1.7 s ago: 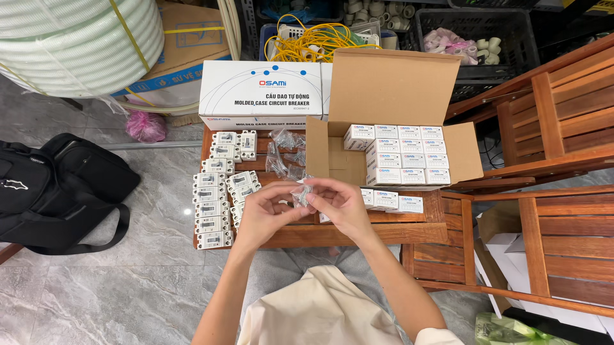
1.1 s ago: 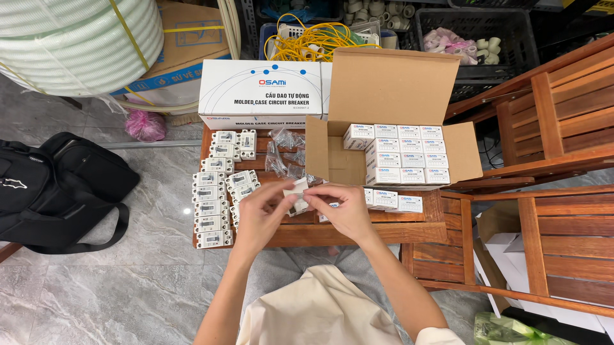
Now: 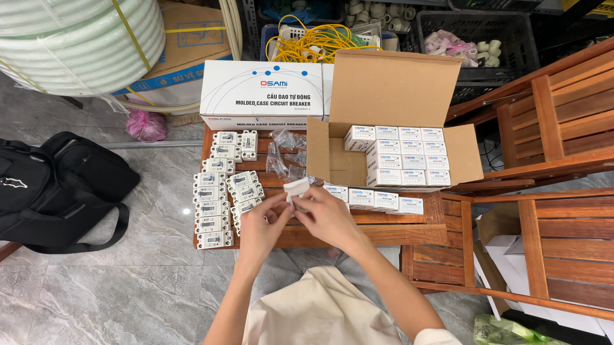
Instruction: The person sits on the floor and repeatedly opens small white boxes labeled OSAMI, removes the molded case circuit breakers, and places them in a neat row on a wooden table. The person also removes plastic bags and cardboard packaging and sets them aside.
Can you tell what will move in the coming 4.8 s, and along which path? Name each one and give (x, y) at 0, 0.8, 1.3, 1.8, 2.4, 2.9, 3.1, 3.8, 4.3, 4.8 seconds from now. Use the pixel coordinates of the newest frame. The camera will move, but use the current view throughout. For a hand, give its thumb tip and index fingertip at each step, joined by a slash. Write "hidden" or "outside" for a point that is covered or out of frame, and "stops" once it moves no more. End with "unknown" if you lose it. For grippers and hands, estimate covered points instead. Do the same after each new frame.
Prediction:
small white OSAMI box: (297, 196) (297, 200) (298, 205) stops
left hand: (289, 210)/(286, 197) (291, 214)/(292, 204) (290, 214)/(289, 206) (290, 214)/(288, 210) (289, 217)/(288, 210) (288, 216)/(293, 209) (289, 218)/(295, 209) (290, 220)/(295, 215) stops
right hand: (297, 213)/(293, 205) (302, 200)/(302, 196) (307, 204)/(303, 194) (310, 212)/(304, 211) (307, 213)/(305, 213) (309, 213)/(306, 214) (309, 212)/(306, 213) (309, 214)/(305, 214) (305, 213)/(307, 213) (311, 229)/(313, 201)

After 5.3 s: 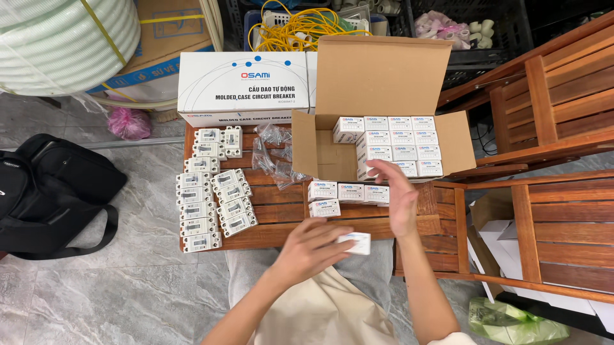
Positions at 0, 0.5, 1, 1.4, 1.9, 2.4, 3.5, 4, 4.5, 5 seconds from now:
small white OSAMI box: (355, 243) (354, 204) stops
small white OSAMI box: (348, 129) (348, 129) (349, 129) (344, 132) (323, 186) (330, 192) (311, 185) (309, 187) (291, 186) (301, 181)
left hand: (349, 253)/(352, 243) (351, 209)/(355, 203) (341, 217)/(305, 179) (338, 225)/(299, 178) (309, 183)/(313, 173) (311, 202)/(312, 171) (284, 152)/(288, 167) (280, 173)/(292, 162) (293, 193)/(278, 163) (277, 193)/(277, 167)
right hand: (418, 194)/(370, 164) (361, 179)/(361, 165) (353, 140)/(356, 119) (353, 136)/(351, 123) (320, 193)/(315, 153) (324, 191)/(315, 170) (321, 191)/(319, 167) (310, 186)/(309, 170) (303, 195)/(308, 177) (328, 182)/(325, 166)

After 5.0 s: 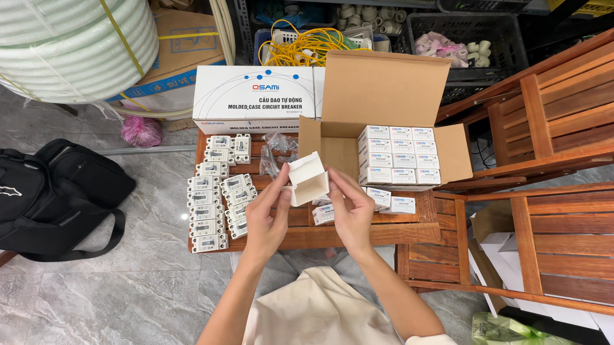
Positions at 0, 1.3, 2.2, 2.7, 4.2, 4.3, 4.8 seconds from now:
small white OSAMI box: (308, 182) (299, 204) stops
white circuit breaker: (243, 149) (243, 149) (242, 147) (246, 150) (296, 188) (298, 187) (313, 194)
left hand: (285, 193)/(287, 168) (298, 221)/(273, 181) (240, 163)/(232, 156) (239, 149)/(238, 149) (300, 191)/(281, 177) (276, 185)/(286, 179) (304, 229)/(282, 184)
right hand: (333, 184)/(330, 169) (322, 190)/(329, 170) (325, 189)/(330, 171) (323, 189)/(326, 172) (302, 195)/(296, 174) (306, 194)/(299, 173) (318, 205)/(316, 175)

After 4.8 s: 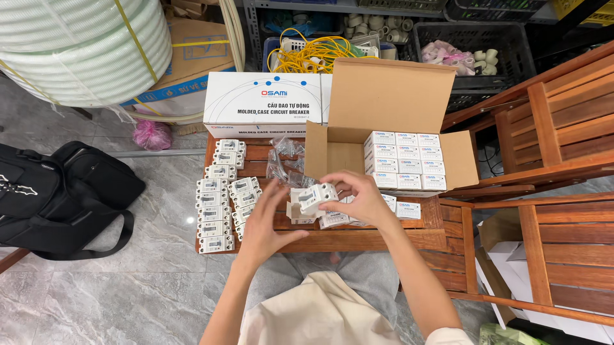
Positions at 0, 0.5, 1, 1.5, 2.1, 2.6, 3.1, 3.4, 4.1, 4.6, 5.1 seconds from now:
white circuit breaker: (318, 197) (309, 206) (304, 214) (303, 213) (305, 214) (305, 214) (305, 214) (305, 214) hidden hidden hidden
small clear plastic bag of screws: hidden hidden hidden (274, 168) (274, 164) (295, 187) (302, 189) (307, 191) (297, 210) stops
left hand: (309, 232)/(288, 187) (297, 225)/(291, 196) (298, 225)/(290, 196) (260, 168)/(259, 167) (269, 165)/(267, 164) (294, 189)/(293, 187) (305, 197)/(298, 182) (304, 198)/(299, 188) (288, 213)/(284, 209) (285, 212)/(286, 208) (275, 206)/(277, 204)
right hand: (323, 209)/(321, 180) (313, 216)/(309, 198) (305, 224)/(306, 209) (307, 212)/(306, 203) (310, 204)/(307, 198) (303, 207)/(308, 167) (310, 197)/(306, 185) (312, 199)/(311, 189) (305, 208)/(301, 206) (294, 212)/(295, 214) (319, 202)/(319, 201)

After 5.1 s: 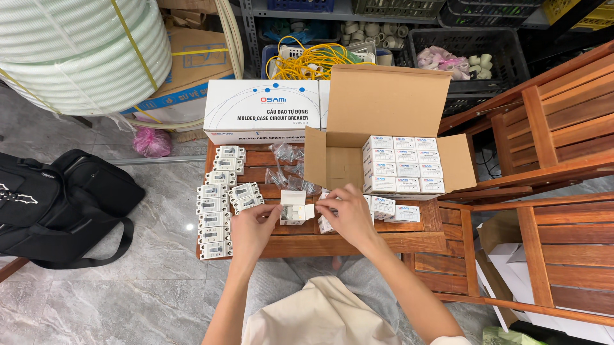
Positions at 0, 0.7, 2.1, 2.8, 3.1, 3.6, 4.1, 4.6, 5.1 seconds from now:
small white OSAMI box: (294, 211) (291, 210) (292, 213) (293, 214) (293, 216) (307, 226) (310, 232) (340, 249) (393, 226)
small white OSAMI box: (406, 214) (406, 214) (406, 214) (406, 214) (406, 214) (406, 214) (407, 214) (410, 202) (410, 202)
left hand: (275, 210)/(277, 208) (292, 214)/(284, 209) (290, 223)/(280, 207) (283, 218)/(281, 206) (290, 226)/(288, 205) (303, 239)/(300, 217) (306, 243)/(306, 221) (339, 264)/(336, 238) (389, 230)/(385, 218)
right hand: (319, 206)/(318, 204) (303, 196)/(301, 189) (303, 220)/(302, 224) (300, 221)/(299, 222) (299, 224)/(295, 211) (344, 201)/(337, 192) (408, 212)/(420, 210) (426, 211)/(430, 209) (425, 222)/(424, 219)

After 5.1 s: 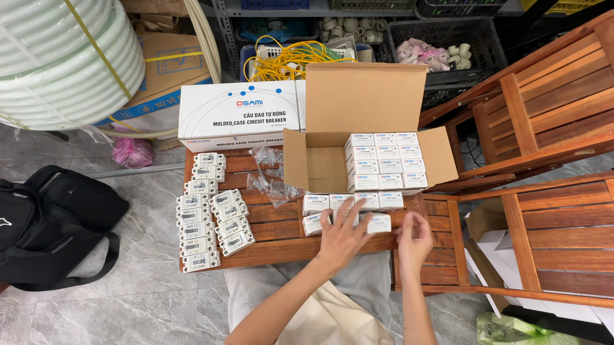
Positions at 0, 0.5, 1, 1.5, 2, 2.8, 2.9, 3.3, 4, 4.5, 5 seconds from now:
small white OSAMI box: (365, 182) (365, 182) (365, 181) (362, 179) (321, 188) (309, 201) (306, 203) (303, 205) (290, 211) (285, 218) (288, 217)
left hand: (374, 228)/(369, 216) (331, 240)/(284, 207) (332, 232)/(300, 203) (335, 236)/(301, 203) (322, 211)/(303, 179) (291, 208)/(302, 192) (290, 213)/(300, 196) (288, 220)/(293, 198) (270, 195)/(294, 193) (291, 226)/(288, 199) (289, 231)/(291, 198)
right hand: (410, 216)/(410, 213) (392, 218)/(389, 223) (359, 184)/(371, 177) (351, 182)/(365, 168) (321, 188)/(334, 174) (310, 210)/(305, 183) (309, 212)/(302, 187) (308, 215)/(299, 190) (296, 224)/(296, 198) (286, 227)/(288, 198) (287, 226)/(291, 199)

